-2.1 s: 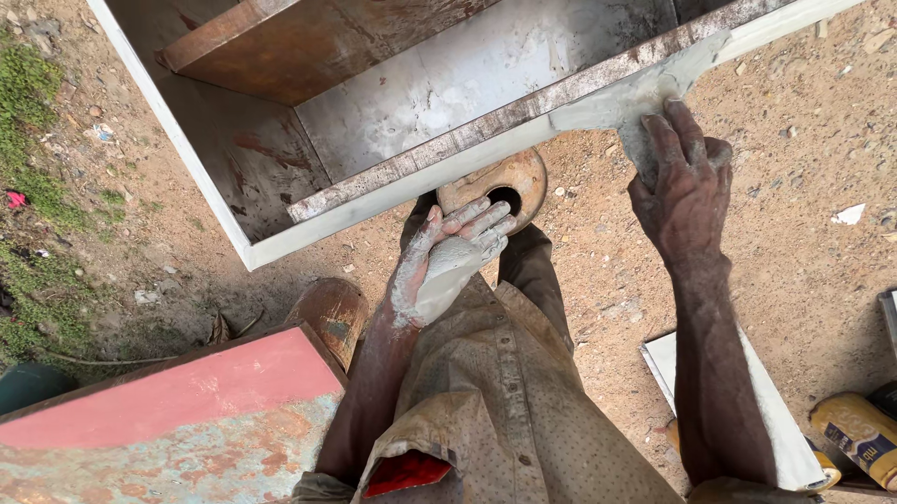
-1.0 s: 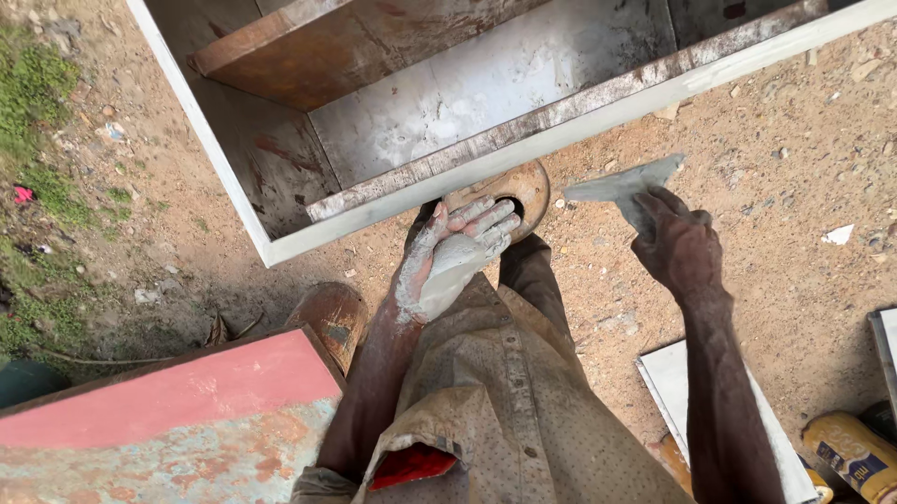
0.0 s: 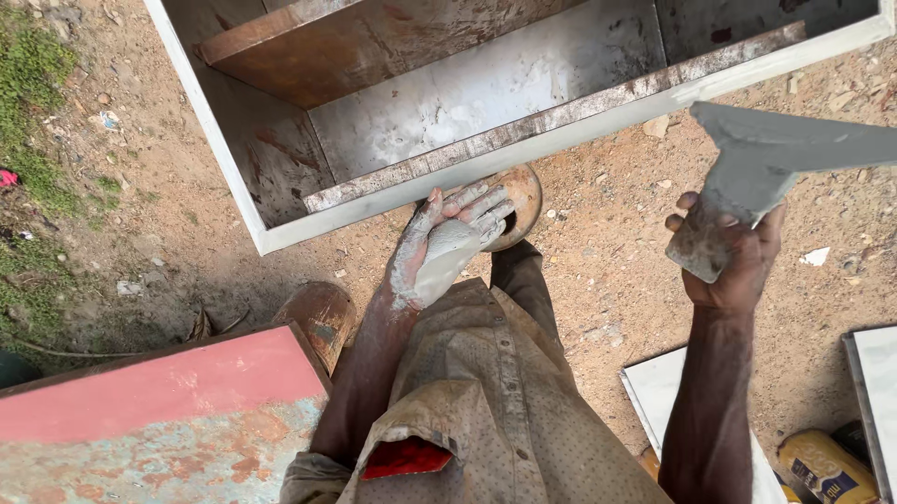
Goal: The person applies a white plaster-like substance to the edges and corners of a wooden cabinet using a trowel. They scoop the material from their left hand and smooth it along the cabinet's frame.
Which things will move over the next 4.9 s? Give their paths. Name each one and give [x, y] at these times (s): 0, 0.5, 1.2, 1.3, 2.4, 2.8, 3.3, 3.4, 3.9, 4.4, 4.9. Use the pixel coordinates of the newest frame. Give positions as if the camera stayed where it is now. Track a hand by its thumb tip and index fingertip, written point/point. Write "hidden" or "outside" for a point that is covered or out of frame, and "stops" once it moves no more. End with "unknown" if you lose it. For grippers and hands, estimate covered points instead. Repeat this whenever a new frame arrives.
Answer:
wide T-shaped putty trowel: [757, 161] [668, 150] [555, 253] [571, 253] [814, 47] [663, 224] [728, 179] [687, 156] [636, 177] [680, 122] [667, 144]
lump of pale grey putty: [447, 252] [436, 258] [541, 216] [547, 225] [471, 264] [562, 222] [530, 223] [519, 240] [512, 255] stops
left hand: [434, 196]/[459, 206] [415, 194]/[440, 217] [508, 169]/[557, 142] [516, 169]/[571, 139] [434, 220]/[488, 184] [578, 158]/[590, 142] [539, 162]/[563, 157] [525, 181]/[551, 180] [517, 197]/[548, 193] [509, 204]/[542, 200] [507, 198]/[540, 194]
right hand: [718, 222]/[736, 193] [660, 183]/[647, 154] [556, 318]/[575, 267] [576, 314]/[590, 262] [832, 150]/[823, 102] [678, 281]/[676, 227] [692, 243]/[718, 195] [666, 222]/[702, 168] [630, 227]/[656, 177] [670, 203]/[694, 133] [658, 224]/[665, 174]

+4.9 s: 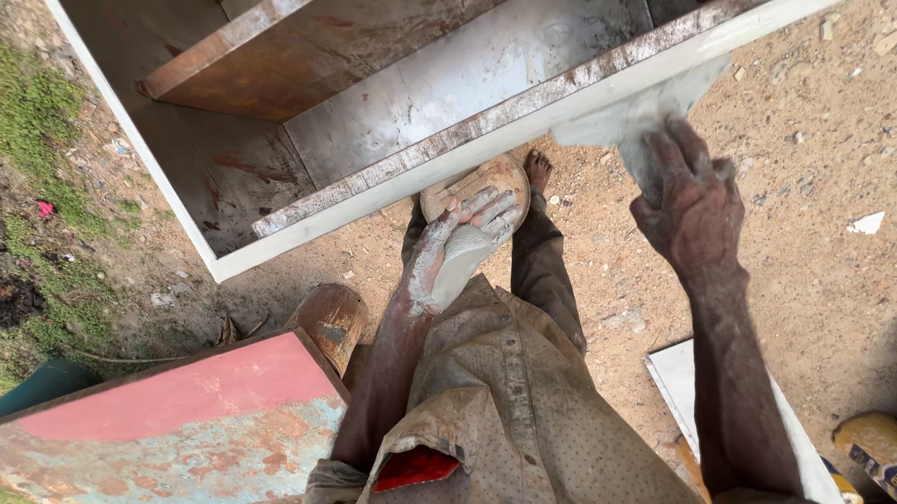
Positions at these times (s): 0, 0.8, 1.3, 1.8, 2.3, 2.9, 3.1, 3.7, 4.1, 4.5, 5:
wide T-shaped putty trowel: [643, 119] [673, 93] [690, 82] [690, 76] [700, 81] [682, 85] [661, 171] [714, 74] [740, 61] [711, 114] [744, 54]
lump of pale grey putty: [461, 259] [462, 256] [471, 254] [448, 253] [461, 247] [455, 249] [466, 252] [477, 260] [496, 255] [495, 252] [486, 250]
left hand: [453, 199]/[496, 189] [453, 197]/[496, 189] [466, 198]/[504, 186] [437, 197]/[479, 185] [448, 196]/[484, 171] [446, 199]/[477, 186] [459, 192]/[504, 187] [472, 204]/[511, 197] [494, 200]/[534, 196] [492, 193]/[535, 187] [478, 192]/[522, 186]
right hand: [640, 208]/[644, 152] [657, 175]/[678, 126] [694, 178]/[707, 108] [691, 168]/[709, 94] [703, 184]/[721, 115] [684, 184]/[701, 114] [668, 215]/[675, 159] [690, 153]/[719, 104] [722, 153]/[756, 95] [710, 180]/[730, 120] [745, 150]/[763, 70]

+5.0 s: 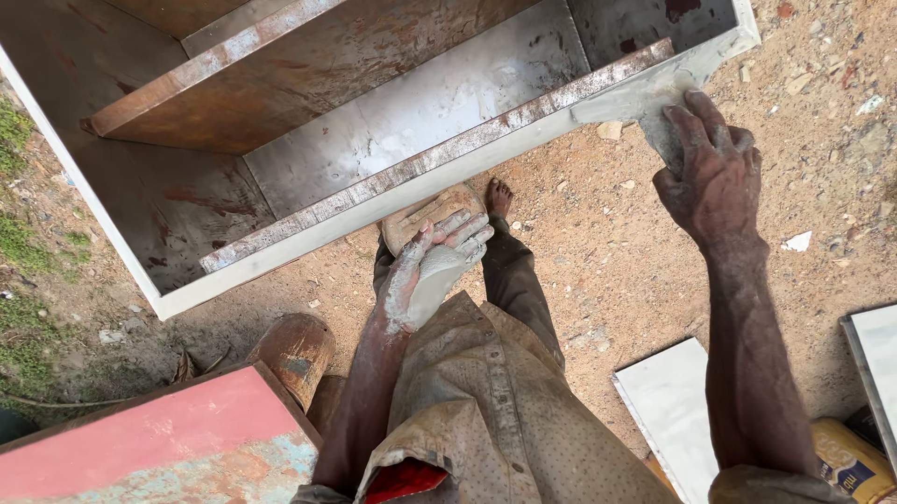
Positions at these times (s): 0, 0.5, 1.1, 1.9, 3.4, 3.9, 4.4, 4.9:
wide T-shaped putty trowel: [656, 98] [626, 180] [669, 94] [637, 143] [696, 79] [689, 76] [694, 160] [544, 237]
lump of pale grey putty: [436, 277] [439, 275] [444, 279] [467, 271] [462, 258] [457, 258] [486, 246] [536, 202]
left hand: [425, 223]/[469, 216] [427, 220]/[475, 213] [435, 223]/[477, 218] [463, 215]/[504, 212] [454, 202]/[498, 196] [448, 200]/[492, 195] [477, 190]/[518, 179] [487, 158]/[566, 137]
right hand: [665, 180]/[672, 112] [648, 228]/[643, 179] [647, 163]/[677, 115] [646, 191]/[660, 144] [699, 165]/[718, 94] [690, 159]/[705, 92] [685, 211]/[700, 163] [556, 315]/[563, 260]

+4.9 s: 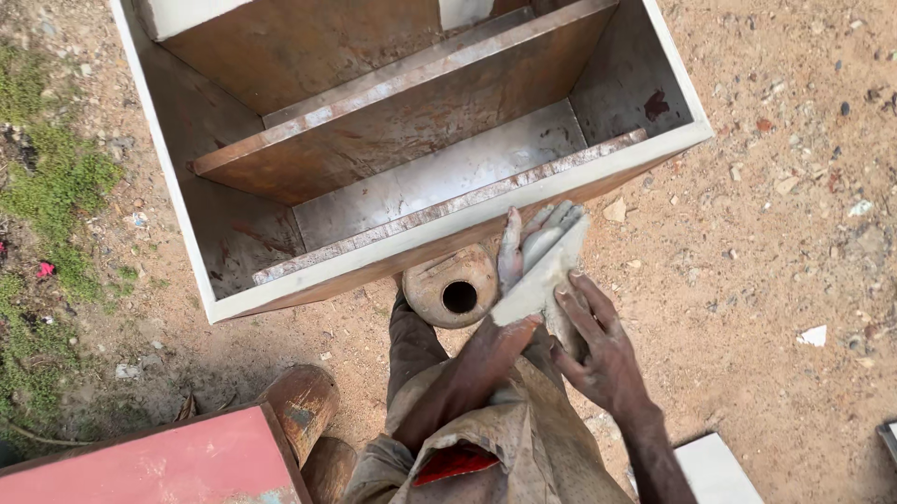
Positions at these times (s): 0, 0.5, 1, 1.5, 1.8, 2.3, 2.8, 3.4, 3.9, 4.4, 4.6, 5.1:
wide T-shaped putty trowel: [548, 280] [574, 246] [564, 200] [668, 254] [659, 306] [656, 219] [663, 364] [762, 400] outside [821, 208] [835, 130] outside
lump of pale grey putty: [541, 248] [425, 277] [395, 309] [517, 283] [514, 272] [609, 216] [649, 341] [748, 373] outside [798, 210] [795, 165] [795, 141]
left hand: [500, 210]/[565, 196] [376, 234]/[433, 202] [343, 273]/[394, 240] [480, 229]/[541, 217] [475, 215]/[545, 210] [624, 175]/[640, 163] [622, 267]/[633, 178] [607, 324]/[741, 287] [719, 236]/[738, 173] [733, 210]/[749, 152] [721, 177]/[740, 94] [729, 173]/[732, 95]
right hand: [558, 354]/[564, 300] [600, 307]/[587, 249] [614, 244]/[576, 200] [679, 309]/[647, 261] [663, 347]/[645, 318] [679, 250]/[641, 222] [718, 363]/[655, 371] [838, 401]/[756, 401] outside [875, 263]/[853, 210] [887, 156]/[841, 109] outside

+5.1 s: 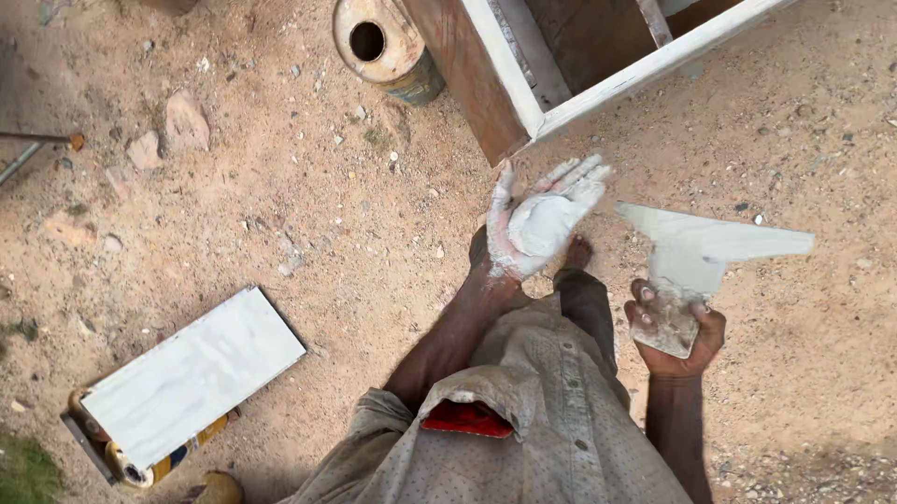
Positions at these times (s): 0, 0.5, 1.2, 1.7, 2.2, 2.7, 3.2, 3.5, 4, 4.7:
wide T-shaped putty trowel: [691, 259] [568, 303] [559, 160] [590, 162] [585, 160] [563, 167] [581, 131] [575, 170] [578, 126] [580, 130]
lump of pale grey putty: [541, 224] [533, 245] [477, 333] [487, 331] [495, 330] [500, 327] [508, 321] [509, 318] stops
left hand: [505, 168]/[579, 162] [495, 198]/[552, 185] [452, 300]/[479, 291] [463, 294]/[492, 286] [473, 295]/[502, 288] [479, 291]/[507, 285] [485, 284]/[516, 277] [485, 281]/[518, 272] [495, 271]/[525, 263] [489, 274]/[518, 266]
right hand: [697, 301]/[681, 260] [618, 336]/[588, 296] [553, 211]/[566, 172] [579, 214]/[593, 175] [584, 206]/[590, 164] [574, 210]/[577, 167] [591, 193]/[591, 146] [582, 216]/[583, 171] [598, 193]/[593, 139] [593, 199]/[593, 150]

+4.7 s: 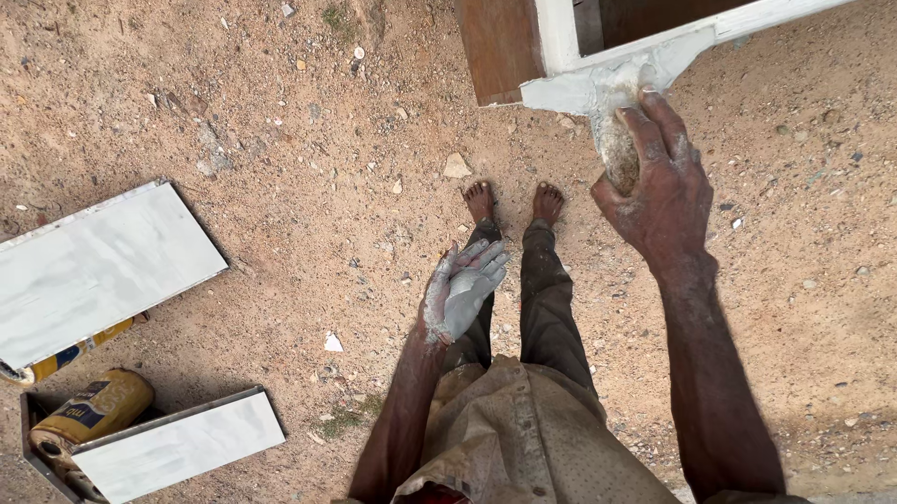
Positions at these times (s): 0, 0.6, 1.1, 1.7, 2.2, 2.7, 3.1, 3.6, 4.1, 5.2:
wide T-shaped putty trowel: [614, 91] [608, 81] [606, 106] [629, 249] [675, 190] [698, 74] [746, 139] [708, 250] [786, 206] [675, 101]
lump of pale grey putty: [465, 297] [469, 293] [471, 295] [513, 260] [489, 249] [471, 297] [502, 271] [602, 247] [522, 249] [495, 294]
left hand: [449, 248]/[486, 242] [451, 245]/[491, 238] [452, 245]/[490, 238] [465, 206]/[535, 186] [429, 205]/[489, 164] [421, 264]/[464, 227] [437, 234]/[498, 183] [583, 229]/[632, 166] [517, 201]/[549, 192] [485, 248]/[515, 245]
right hand: [600, 190]/[622, 126] [604, 178]/[627, 98] [600, 196]/[612, 134] [622, 319]/[607, 245] [683, 267]/[689, 190] [787, 132]/[740, 57] [796, 226]/[710, 165] [723, 315]/[714, 252] [778, 278]/[766, 209] [638, 170]/[692, 121]

